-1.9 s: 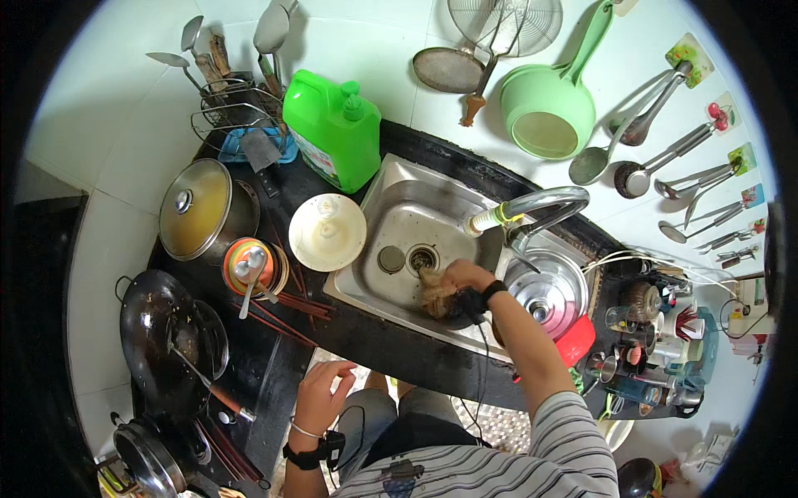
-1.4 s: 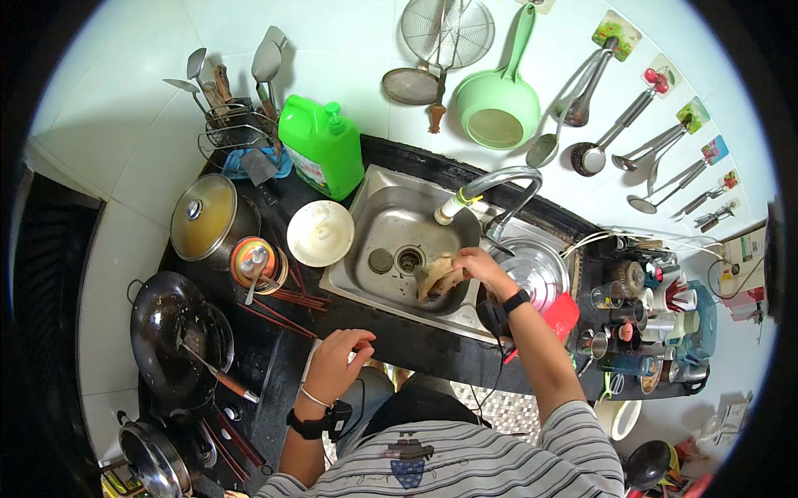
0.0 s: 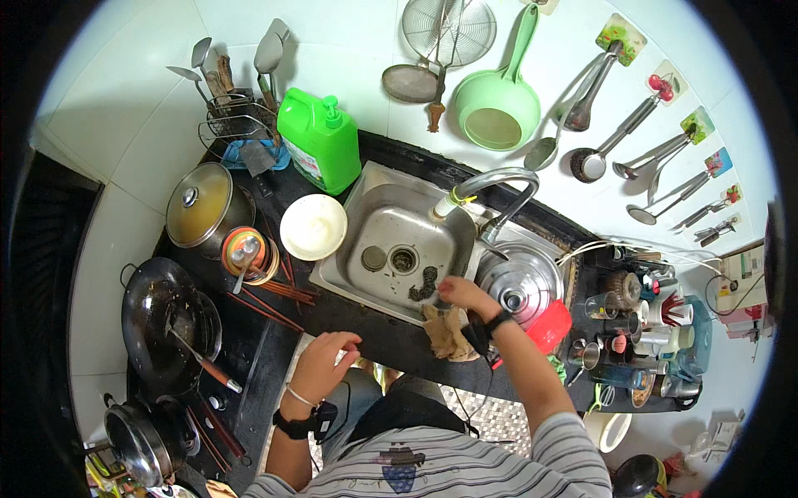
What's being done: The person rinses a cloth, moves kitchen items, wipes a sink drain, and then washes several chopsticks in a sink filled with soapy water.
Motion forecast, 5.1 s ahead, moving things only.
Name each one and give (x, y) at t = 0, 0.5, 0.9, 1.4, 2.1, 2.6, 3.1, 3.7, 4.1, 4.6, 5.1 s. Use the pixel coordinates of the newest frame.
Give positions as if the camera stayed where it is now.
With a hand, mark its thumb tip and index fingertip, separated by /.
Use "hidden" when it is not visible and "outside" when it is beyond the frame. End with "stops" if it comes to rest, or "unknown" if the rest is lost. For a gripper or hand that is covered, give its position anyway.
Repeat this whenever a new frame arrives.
red plastic water scoop: (547, 327) (547, 327) (547, 327) (541, 329) (571, 321) (552, 365) (558, 356) (570, 358) (575, 361) stops
large steel wok lid: (520, 285) (520, 285) (520, 285) (520, 285) (513, 288) (529, 287) (537, 261) (541, 282) (571, 311) (522, 337) (479, 345)
left hand: (357, 355)/(356, 341) (315, 377)/(311, 369) (336, 339)/(336, 328) (437, 317)/(439, 308) (505, 299)/(492, 280) (513, 292)/(500, 280) (510, 266)/(511, 272) (507, 285)/(508, 287) (553, 335)/(558, 319) (525, 350)/(533, 333) (482, 366)/(495, 355)
right hand: (440, 295)/(439, 287) (415, 295)/(421, 293) (473, 291)/(474, 290) (490, 352)/(502, 360) (549, 359)/(557, 357) (552, 406)/(562, 398) (553, 393)/(565, 387) (564, 387)/(574, 376) (568, 391)/(575, 383) (580, 357)/(584, 353) (523, 316)/(523, 308)

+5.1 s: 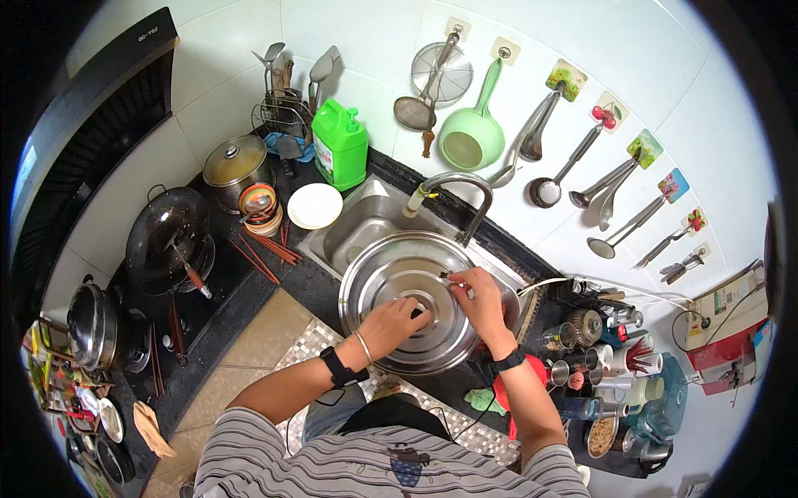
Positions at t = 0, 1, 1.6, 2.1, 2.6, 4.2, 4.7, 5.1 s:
large steel wok lid: (413, 303) (214, 219) (167, 253) (169, 241) stops
gold pot lid: hidden hidden (451, 314) (452, 317) (452, 317) (454, 296) (394, 299) (368, 300)
red plastic bag of vegetable scraps: (481, 316) (481, 316) (481, 316) (475, 306) (482, 309) (483, 296) (483, 296) (463, 315)
left hand: (413, 326)/(425, 315) (184, 232)/(179, 207) (150, 236)/(148, 222) (206, 236)/(202, 208) (344, 309)/(352, 283) (364, 328)/(372, 302) (368, 308)/(374, 302) (337, 311)/(338, 304)
right hand: (457, 289)/(457, 279) (404, 266)/(405, 244) (450, 331)/(457, 328) (473, 331)/(479, 321) (512, 317)/(512, 309) (453, 317)/(456, 318) (427, 320)/(423, 316) (466, 343)/(466, 343)

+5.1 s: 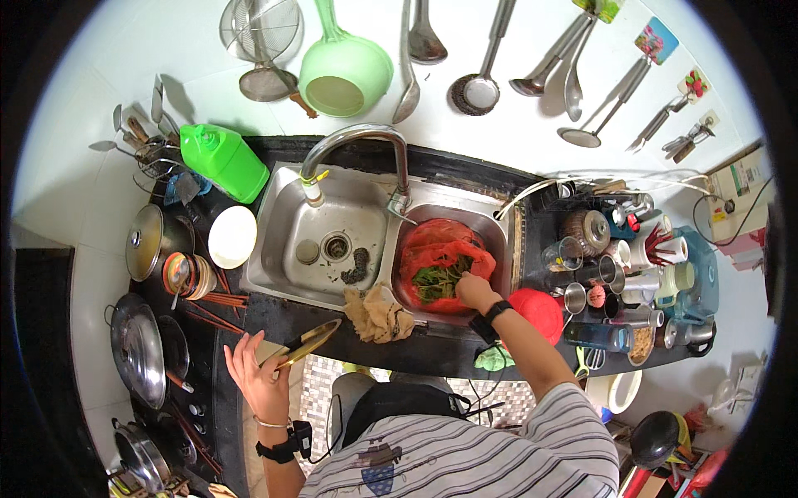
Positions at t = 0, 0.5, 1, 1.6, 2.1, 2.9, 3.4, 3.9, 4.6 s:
gold pot lid: (307, 344) (293, 344) (279, 343) (297, 343) (296, 347) (298, 363) (288, 368) (360, 429) (455, 485)
red plastic bag of vegetable scraps: (444, 265) (457, 253) (454, 287) (400, 372) (410, 384) (409, 380) (400, 369) (437, 396) outside
right hand: (460, 291)/(460, 290) (499, 233)/(507, 232) (521, 238)/(529, 241) (403, 434)/(392, 424) (350, 437)/(341, 430) (432, 374)/(427, 370) (467, 350)/(472, 313) (363, 450)/(371, 415) (503, 490)/(508, 486)

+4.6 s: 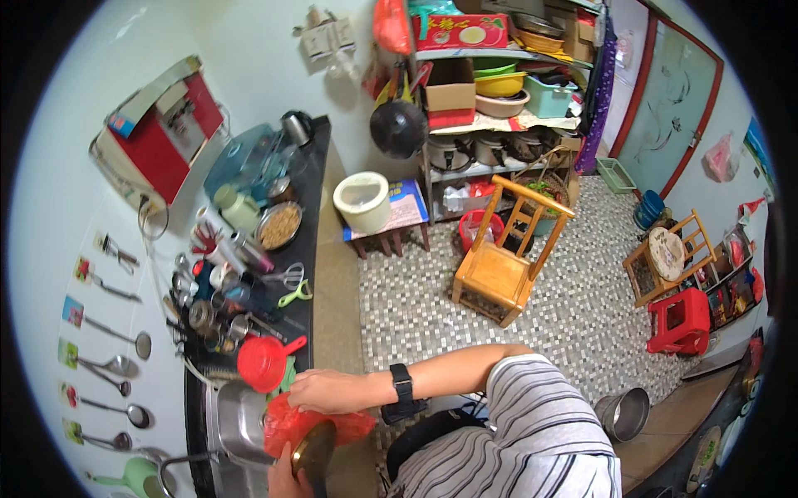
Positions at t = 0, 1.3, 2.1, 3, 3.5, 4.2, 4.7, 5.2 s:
gold pot lid: (313, 452) (518, 133) (532, 182) (557, 197) (563, 176) (558, 206) (563, 240) (636, 405)
red plastic bag of vegetable scraps: (312, 422) (616, 275) (547, 202) (550, 208) (563, 233) (547, 266) (547, 266) hidden
left hand: (303, 476)/(291, 452) (477, 199)/(484, 187) (518, 208)/(512, 194) (561, 206)/(552, 194) (559, 193)/(554, 183) (560, 214)/(552, 202) (547, 283)/(537, 286) (575, 426)/(554, 439)
right hand: (305, 411)/(301, 407) (635, 223)/(637, 223) (568, 174)/(566, 174) (564, 171)/(565, 174) (574, 181)/(572, 183) (577, 221)/(573, 223) (557, 198)/(549, 199) (537, 357)/(523, 367)

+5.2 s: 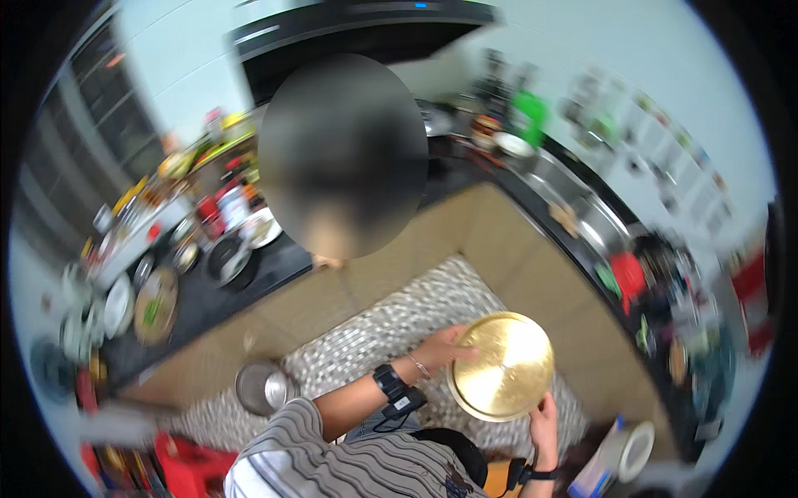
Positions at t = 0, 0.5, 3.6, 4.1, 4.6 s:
gold pot lid: (501, 366) (427, 304) (76, 361) hidden hidden
left hand: (479, 350)/(481, 335) (398, 313)/(388, 303) (149, 357)/(150, 352) (210, 360)/(224, 335) (220, 121)/(279, 89)
right hand: (526, 399)/(528, 387) (456, 299)/(446, 293) unknown

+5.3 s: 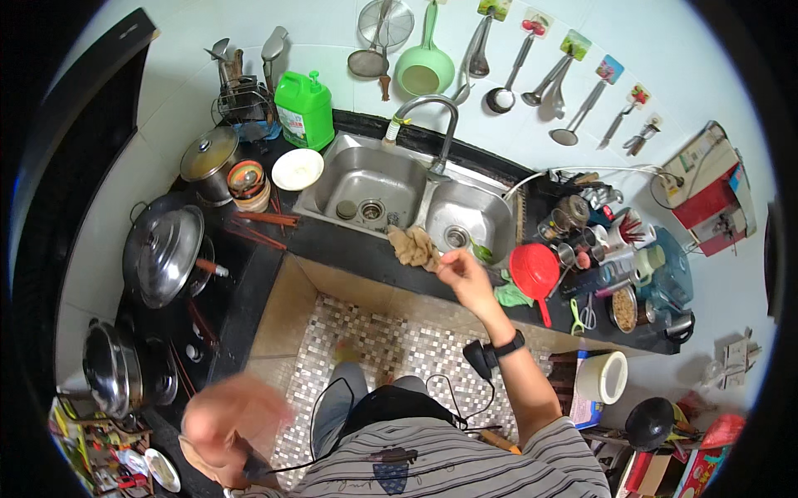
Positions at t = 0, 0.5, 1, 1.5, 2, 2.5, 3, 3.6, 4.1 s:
brown dishcloth: (414, 247) (409, 252) (467, 228) (454, 272) stops
red plastic water scoop: (534, 270) (534, 270) (534, 270) (534, 270) (539, 241) (561, 178) stops
green dishcloth: (512, 294) (512, 294) (512, 294) (512, 294) (507, 293) (531, 283) (534, 231) (467, 187) (428, 180)
left hand: (243, 440)/(254, 414) (343, 220)/(346, 214) (370, 211)/(373, 207) (399, 224)/(401, 218) (413, 236)/(415, 228) (418, 239)/(420, 228) (464, 250)/(467, 233) (422, 182)/(426, 182) (397, 180)/(401, 185)
right hand: (438, 273)/(444, 265) (425, 255)/(432, 255) (478, 226)/(474, 218) (501, 311)/(520, 303) (514, 310)/(520, 301) (567, 293)/(566, 297) (558, 230)/(557, 230) (492, 186)/(496, 186) (453, 171)/(454, 171)

